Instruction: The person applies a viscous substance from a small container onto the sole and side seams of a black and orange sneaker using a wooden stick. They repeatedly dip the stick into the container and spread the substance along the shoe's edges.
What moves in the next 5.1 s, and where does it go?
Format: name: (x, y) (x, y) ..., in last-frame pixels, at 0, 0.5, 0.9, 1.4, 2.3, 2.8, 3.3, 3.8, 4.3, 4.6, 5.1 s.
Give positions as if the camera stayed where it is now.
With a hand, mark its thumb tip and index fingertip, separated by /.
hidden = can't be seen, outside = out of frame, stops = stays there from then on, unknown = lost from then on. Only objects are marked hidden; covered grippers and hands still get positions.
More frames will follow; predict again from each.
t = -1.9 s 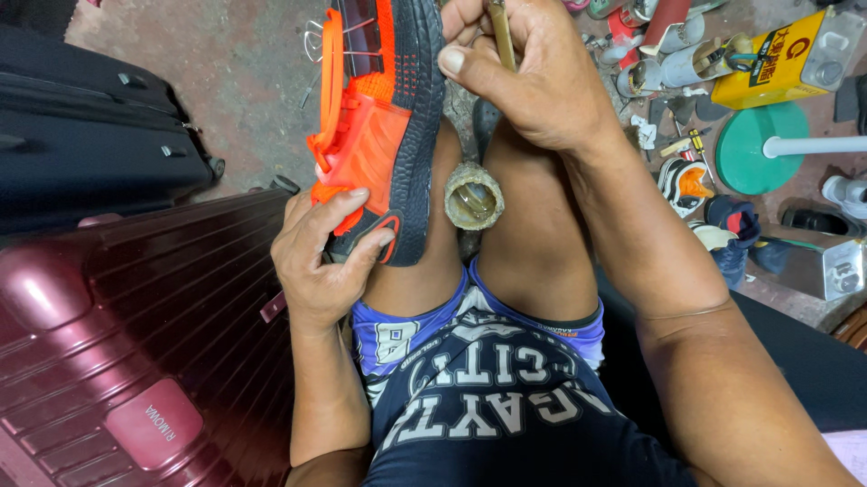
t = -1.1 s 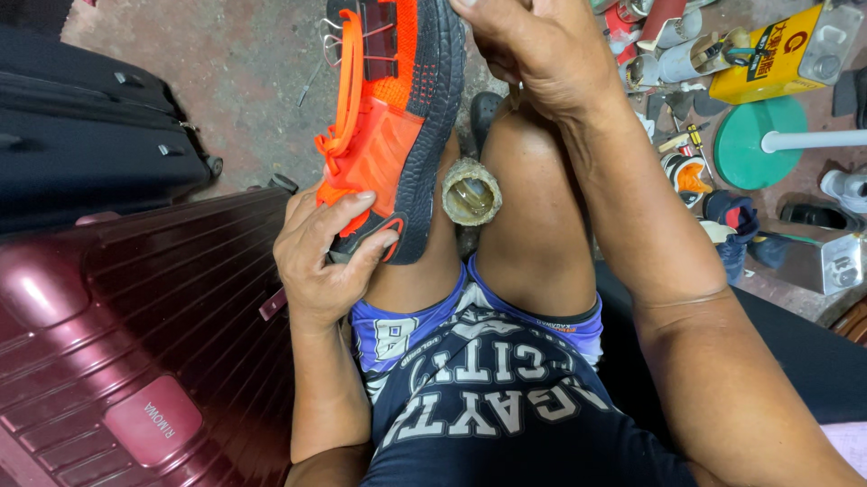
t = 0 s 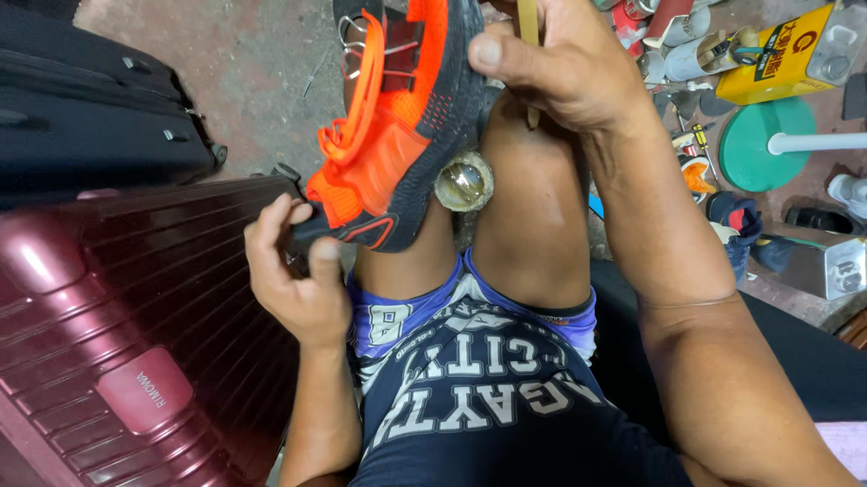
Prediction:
black and orange sneaker: (404, 119) (421, 157) (415, 217) (341, 220) (346, 202) (382, 203) (389, 223) (379, 215) (380, 216) (379, 216) (360, 227)
wooden stick: (530, 41) (553, 76) (579, 195) (541, 300) (496, 222) (506, 212) (528, 200) (554, 187) (511, 200) (492, 203) (613, 161)
left hand: (338, 240)/(296, 208) (317, 210)/(306, 177) (301, 235)/(318, 206) (283, 199)/(245, 193) (297, 188)/(245, 175) (345, 190)/(298, 177) (418, 238)/(387, 196) (393, 224)/(369, 205) (389, 229)/(363, 217) (391, 232)/(363, 217) (387, 224)/(361, 221)
right hand: (477, 58)/(461, 16) (509, 151)/(469, 26) (506, 298)/(472, 146) (470, 332)/(442, 270) (450, 245)/(434, 215) (470, 231)/(447, 208) (448, 236)/(429, 205) (547, 143)/(517, 154) (502, 207)/(512, 197) (481, 207)/(474, 194) (621, 140)/(616, 147)

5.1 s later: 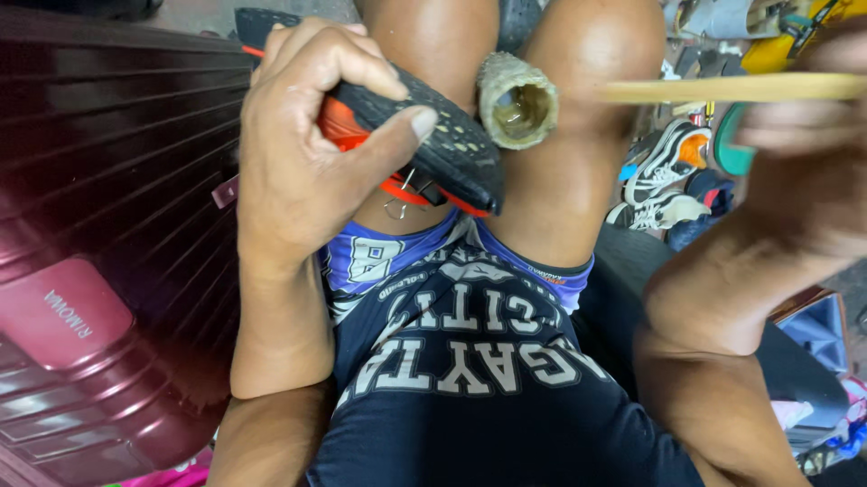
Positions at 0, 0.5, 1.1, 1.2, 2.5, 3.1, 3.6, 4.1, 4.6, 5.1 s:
black and orange sneaker: (379, 115) (366, 115) (352, 119) (361, 121) (370, 116) (389, 122) (378, 120) (377, 127) stops
wooden stick: (738, 89) (616, 213) (501, 196) (510, 193) (528, 200) (547, 128) (750, 142) (613, 215) (521, 206) (520, 218)
left hand: (417, 120)/(384, 106) (415, 109)/(378, 109) (389, 95)/(377, 89) (367, 91)/(383, 76) (408, 113)/(389, 102) (412, 127)/(397, 108) (411, 138)/(388, 107) (345, 65)/(377, 86) (352, 61)/(385, 83) (357, 58)/(384, 59)
right hand: (768, 59)/(750, 70) (653, 247)/(642, 218) (522, 214)/(518, 191) (528, 209)/(527, 184) (550, 205)/(544, 189) (532, 123)/(531, 108) (820, 117)/(772, 120) (658, 252)/(641, 214) (541, 224)/(545, 203) (534, 232)/(537, 223)

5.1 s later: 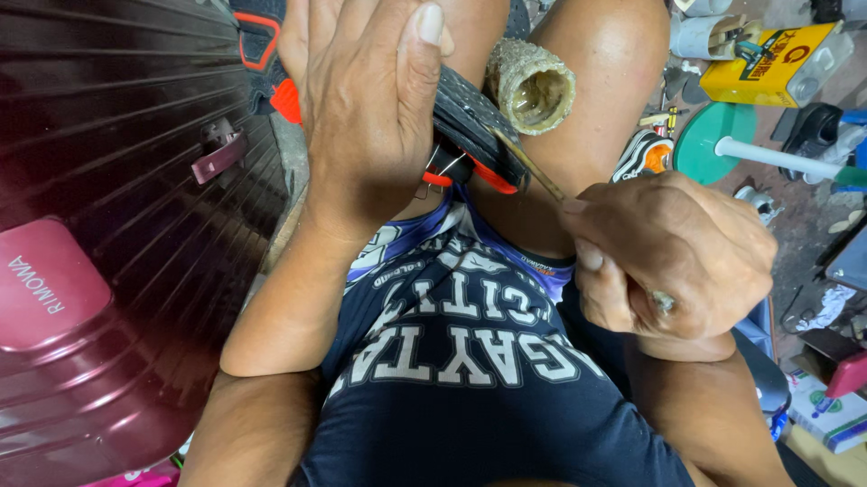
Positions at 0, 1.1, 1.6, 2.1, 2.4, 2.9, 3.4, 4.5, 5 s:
black and orange sneaker: (427, 106) (423, 109) (429, 98) (452, 98) (449, 98) (418, 96) (408, 95) (421, 106) (427, 111)
wooden stick: (569, 206) (535, 180) (566, 207) (607, 122) (575, 120) (718, 184) (605, 195) (563, 194) (540, 167)
left hand: (421, 21)/(438, 27) (419, 26)/(437, 35) (421, 24)/(434, 46) (427, 12)/(437, 59) (422, 9)/(432, 56) (453, 103)/(441, 65) (450, 110)/(429, 84) (419, 51)/(429, 63) (424, 55)/(429, 74)
right hand: (583, 219)/(586, 212) (561, 198)/(561, 189) (588, 224)/(586, 201) (597, 120)/(599, 111) (550, 108)/(556, 101) (834, 209)/(789, 171) (641, 211)/(639, 188) (584, 217)/(589, 202) (566, 190)/(573, 179)

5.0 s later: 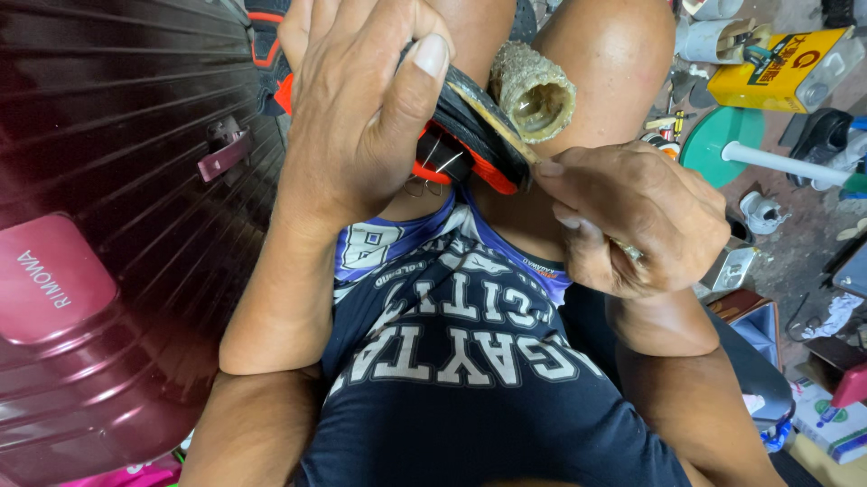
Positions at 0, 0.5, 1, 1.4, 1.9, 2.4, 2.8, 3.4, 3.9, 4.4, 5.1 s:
black and orange sneaker: (427, 108) (429, 106) (427, 108) (429, 100) (416, 95) (411, 93) (410, 91) (408, 89) (408, 90) (405, 110) (416, 108)
wooden stick: (539, 165) (560, 211) (667, 210) (629, 117) (687, 117) (592, 194) (566, 200) (568, 197) (573, 197) (542, 176) (571, 201)
left hand: (423, 52)/(430, 71) (435, 51)/(431, 59) (420, 51)/(432, 60) (449, 82)/(432, 62) (442, 98)/(427, 70) (438, 97)/(428, 66) (438, 93)/(430, 66) (440, 99)/(431, 68) (437, 97)/(431, 62) (412, 60)/(430, 49) (416, 56)/(429, 55)
right hand: (565, 189)/(572, 177) (571, 222)/(573, 212) (699, 222)/(669, 212) (617, 119)/(630, 113) (697, 99)/(697, 103) (611, 205)/(621, 189) (573, 207)/(586, 191) (571, 200)/(595, 196) (579, 197)/(600, 195) (564, 191)/(579, 181) (584, 208)/(604, 198)

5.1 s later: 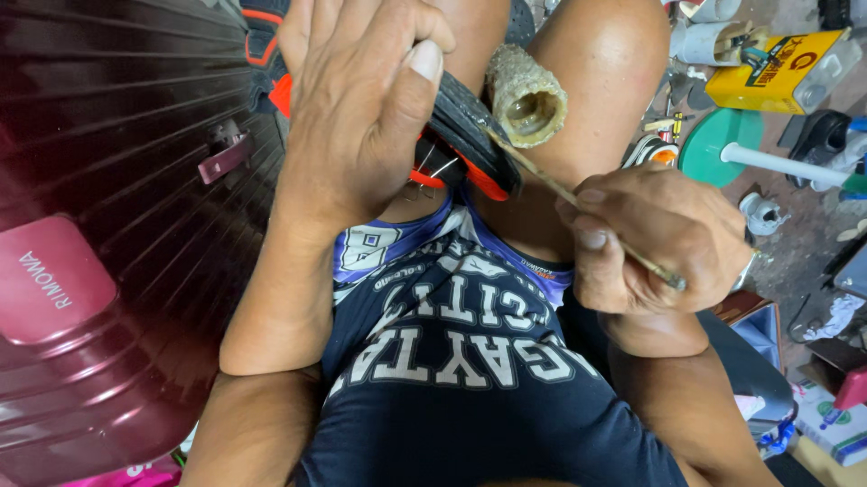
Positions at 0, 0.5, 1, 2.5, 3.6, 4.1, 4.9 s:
black and orange sneaker: (423, 108) (432, 98) (430, 105) (436, 106) (442, 113) (445, 111) (449, 107)
wooden stick: (576, 203) (566, 200) (544, 178) (469, 92) (501, 141) (510, 155) (699, 119)
left hand: (424, 57)/(436, 56) (425, 53)/(438, 48) (426, 57)/(438, 51) (440, 35)/(458, 20) (447, 45)/(458, 39) (440, 49)/(455, 45) (433, 40)/(457, 43)
right hand: (588, 210)/(609, 199) (578, 208)/(589, 200) (558, 191)/(576, 179) (503, 92)/(502, 76) (538, 148)/(535, 136) (541, 164)/(542, 151) (620, 158)/(644, 119)

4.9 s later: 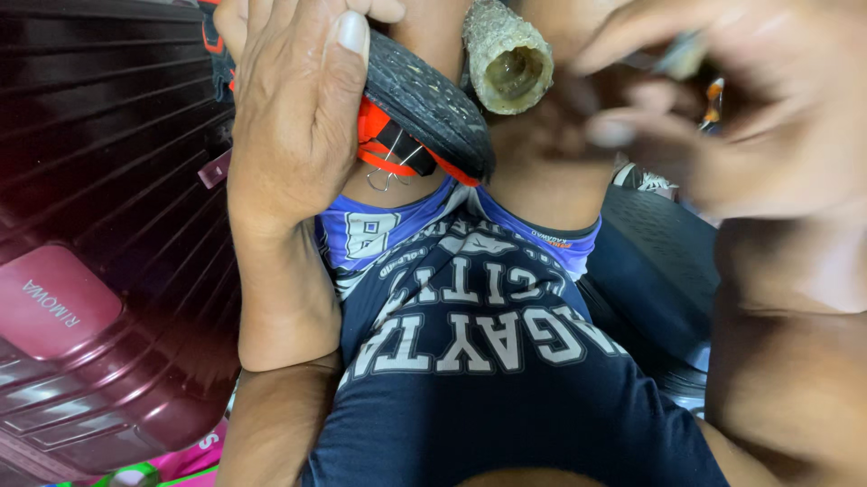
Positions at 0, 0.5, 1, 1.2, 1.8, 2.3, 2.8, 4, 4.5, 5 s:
black and orange sneaker: (382, 95) (395, 96) (388, 95) (381, 92) (328, 88) (331, 113) (324, 117) (341, 103) (311, 127) outside
wooden stick: (667, 65) (516, 101) (529, 80) (524, 67) (507, 113) (485, 38) outside (483, 86) (443, 138) (506, 58)
left hand: (344, 27)/(380, 24) (362, 27)/(381, 12) (363, 17)/(377, 7) (360, 2)/(364, 5) (167, 38)/outside (181, 24)/outside (215, 40)/outside (175, 21)/outside (218, 33)/outside (248, 44)/(248, 11)
right hand: (586, 122)/(601, 75) (478, 129)/(508, 115) (477, 140)/(499, 82) (461, 131)/(482, 70) (454, 170)/(463, 99) (421, 69)/(429, 46) (370, 18)/(381, 12) (449, 114)/(417, 90) (398, 184)/(345, 112) (398, 36)/outside

